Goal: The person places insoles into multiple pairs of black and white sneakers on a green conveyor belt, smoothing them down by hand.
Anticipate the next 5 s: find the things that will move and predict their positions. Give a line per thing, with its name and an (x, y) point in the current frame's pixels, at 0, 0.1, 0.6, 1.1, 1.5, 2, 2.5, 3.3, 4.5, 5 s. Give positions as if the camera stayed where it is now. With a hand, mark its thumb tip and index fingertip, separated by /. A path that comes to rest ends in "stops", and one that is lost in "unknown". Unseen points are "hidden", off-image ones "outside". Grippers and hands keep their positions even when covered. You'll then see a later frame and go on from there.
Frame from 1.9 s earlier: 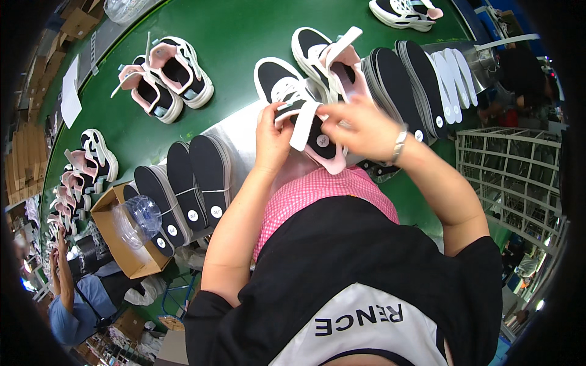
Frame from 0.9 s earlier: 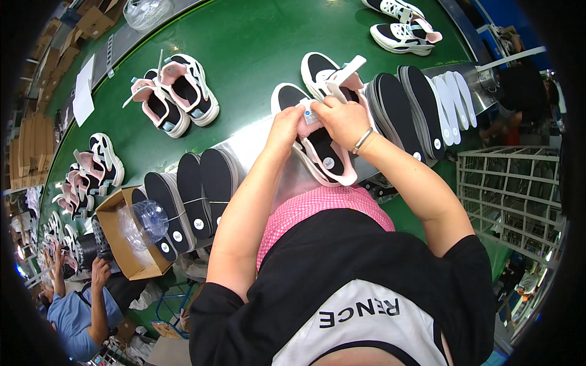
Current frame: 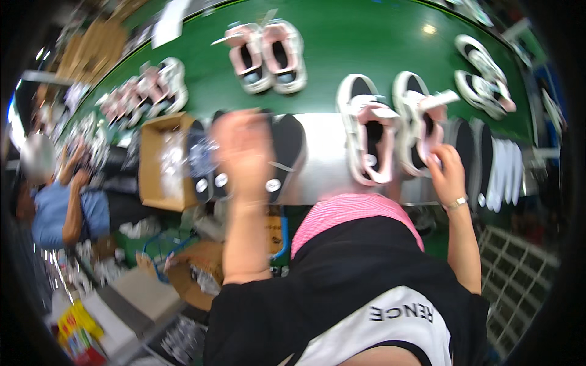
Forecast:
black and white sneaker with pink lining: (365, 130) (365, 130) (354, 125) (318, 125) stops
black and white sneaker with pink lining: (417, 122) (414, 120) (429, 132) (429, 132) (421, 143) (417, 143) (415, 142) (417, 143) (418, 141) (414, 140)
black insole with grey underside: (482, 160) (482, 160) (489, 153) (495, 161) (455, 198) (443, 175) (428, 151) (430, 152) (431, 154) (424, 149)
left hand: (253, 132)/(250, 126) (178, 148)/(167, 144) (378, 184)/(384, 162) (413, 143)/(414, 103) (432, 127)/(426, 117) (423, 129)/(419, 118) (426, 127)/(421, 120) (428, 126)/(423, 119) (421, 120)/(414, 116) (421, 122)/(413, 115)
right hand: (427, 162)/(432, 151) (426, 163)/(432, 154) (469, 160)/(475, 156) (492, 166)/(498, 170) (448, 193)/(446, 200) (443, 204)/(452, 190) (427, 172)/(427, 168) (433, 184)/(432, 181) (432, 183)/(427, 178) (416, 161)/(419, 162)

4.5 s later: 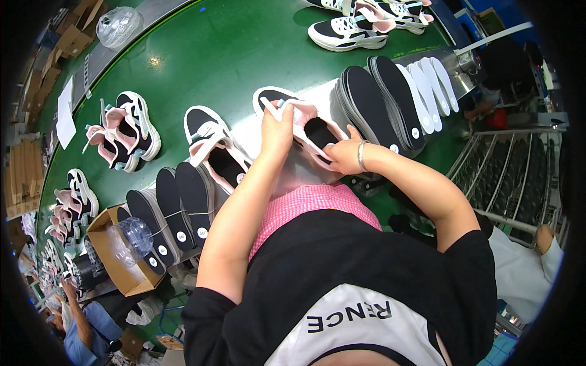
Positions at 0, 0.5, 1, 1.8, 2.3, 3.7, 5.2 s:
black and white sneaker with pink lining: (217, 149) (217, 149) (217, 149) (222, 144) (167, 91) (172, 90) (172, 90)
black and white sneaker with pink lining: (301, 125) (299, 125) (303, 123) (281, 128) (208, 71) stops
black and white sneaker with pink lining: (349, 32) (349, 32) (349, 32) (349, 32) (352, 25) (288, 109) (311, 107)
black and white sneaker with pink lining: (337, 3) (337, 3) (337, 3) (337, 3) (337, 3) (309, 81) (321, 88)
black insole with grey underside: (320, 134) (315, 127) (318, 125) (292, 142) (212, 76) (208, 72) (208, 72)
black insole with grey underside: hidden hidden (378, 103) (378, 103) (378, 103) (378, 103) (305, 110)
right hand: (335, 163)/(329, 158) (309, 146)/(317, 143) (312, 145)/(319, 142) (300, 182)/(298, 171) (372, 40)/(368, 33) (322, 122)/(328, 110) (318, 132)/(319, 129)

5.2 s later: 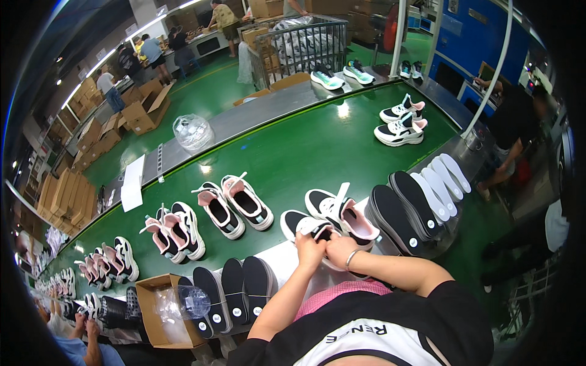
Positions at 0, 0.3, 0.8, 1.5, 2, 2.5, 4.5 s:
left hand: (319, 240)/(317, 228) (321, 244)/(318, 231) (322, 246)/(320, 230) (324, 246)/(322, 229) (325, 244)/(327, 229) (329, 234)/(323, 227) (190, 300)/(171, 303)
right hand: (330, 254)/(332, 251) (342, 264)/(346, 253) (330, 257)/(332, 254) (325, 255)/(321, 245) (345, 264)/(342, 261) (348, 266)/(334, 252) (349, 257)/(348, 256)

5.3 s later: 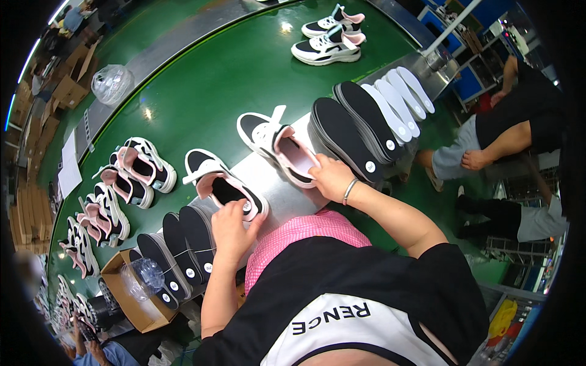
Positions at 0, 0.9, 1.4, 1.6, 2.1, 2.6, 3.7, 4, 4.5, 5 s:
black and white sneaker with pink lining: (224, 186) (222, 174) (222, 174) (222, 174) (222, 174) (222, 174) (222, 174) (230, 167) (168, 134) (169, 145)
black and white sneaker with pink lining: (279, 148) (283, 154) (284, 156) (284, 154) (286, 154) (286, 153) (304, 148) (273, 155) (205, 121) (202, 125)
black and white sneaker with pink lining: (327, 49) (327, 49) (327, 49) (327, 49) (327, 49) (327, 49) (327, 49) (327, 49) (327, 49) (319, 65)
black and white sneaker with pink lining: (332, 25) (332, 25) (332, 25) (332, 25) (332, 25) (332, 25) (332, 25) (332, 25) (332, 25) (323, 34)
black insole with grey underside: (231, 194) (231, 182) (231, 182) (231, 182) (231, 182) (231, 182) (231, 182) (237, 173) (170, 133) (168, 141)
black insole with grey underside: (366, 117) (351, 173) (315, 163) (302, 156) (301, 154) (302, 154) (314, 153) (288, 163) (205, 119) (203, 120)
left hand: (262, 215)/(246, 201) (277, 138)/(271, 141) (276, 138)/(271, 145) (278, 138)/(273, 143) (278, 138)/(274, 141) (279, 137)/(275, 141) (289, 152)/(265, 140) (284, 175)/(244, 159) (202, 127)/(182, 116) (280, 171)/(271, 162)
right hand: (316, 180)/(316, 173) (347, 164)/(354, 170) (337, 184)/(336, 166) (318, 173)/(322, 169) (304, 172)/(310, 169) (320, 177)/(319, 174) (329, 183)/(328, 176) (299, 197)/(297, 190) (324, 79)/(322, 75) (343, 51)/(345, 45)

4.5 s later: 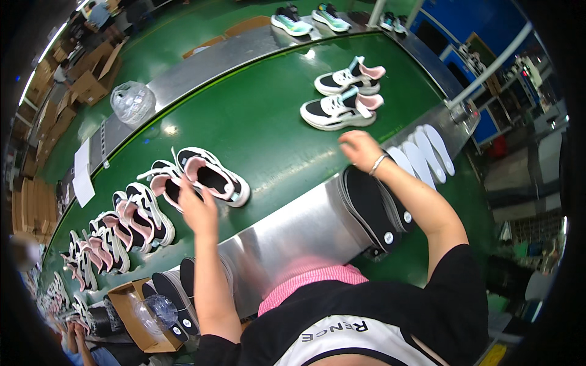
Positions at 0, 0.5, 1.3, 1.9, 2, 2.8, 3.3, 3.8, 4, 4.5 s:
black and white sneaker with pink lining: (341, 112) (340, 116) (255, 117) (290, 235) (291, 232) (295, 232) (299, 230) (295, 223) (294, 223) (298, 220)
black and white sneaker with pink lining: (349, 81) (348, 82) (293, 92) (315, 206) (316, 208) (324, 209) (338, 205) stops
black insole with grey underside: hidden (371, 196) (371, 196) (371, 196) (371, 196) (371, 196) (379, 185) (311, 221) stops
left hand: (207, 191)/(187, 178) (286, 237)/(277, 227) (285, 205)/(252, 193) (308, 239)/(276, 224) (303, 234)/(285, 218) (290, 223)/(286, 215) (302, 231)/(286, 214) (305, 229)/(293, 212) stops
right hand: (343, 148)/(342, 141) (367, 102)/(369, 94) (305, 120)/(308, 119) (325, 238)/(331, 225) (320, 236)/(325, 225) (335, 213)/(337, 206) (382, 195)/(392, 183) (323, 242)/(326, 238) (321, 243)/(324, 234) (321, 238)/(323, 234)

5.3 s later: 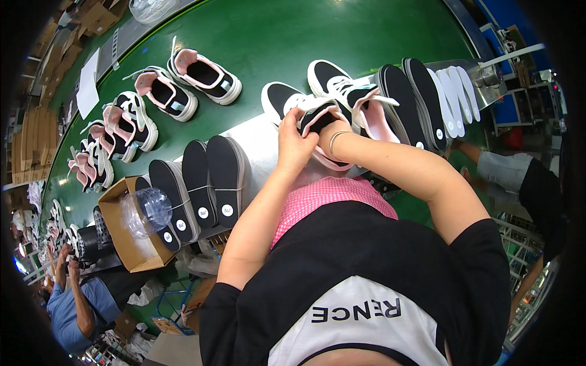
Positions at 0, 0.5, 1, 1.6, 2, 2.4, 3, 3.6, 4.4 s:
black and white sneaker with pink lining: (303, 123) (307, 122) (289, 128) (297, 117) stops
black and white sneaker with pink lining: (353, 102) (353, 102) (361, 104) (362, 113) (361, 115) (363, 112) (362, 111) (362, 109) (372, 107)
black insole with grey underside: (320, 123) (326, 132) (301, 142) (315, 126) stops
black insole with grey underside: (425, 102) (425, 102) (425, 102) (435, 93) (448, 126) (390, 111) (381, 111) (382, 109) (400, 111)
left hand: (311, 135)/(300, 111) (314, 134)/(305, 112) (285, 133)/(265, 113) (348, 95)/(340, 81) (351, 92)/(340, 86) (357, 101)/(351, 92) stops
right hand: (312, 145)/(316, 135) (349, 170)/(344, 160) (381, 147)/(384, 140) (426, 107)/(439, 101) (433, 121)/(430, 130) (378, 137)/(381, 135) (369, 136)/(371, 135) (370, 135)/(372, 138) (389, 147)/(382, 137)

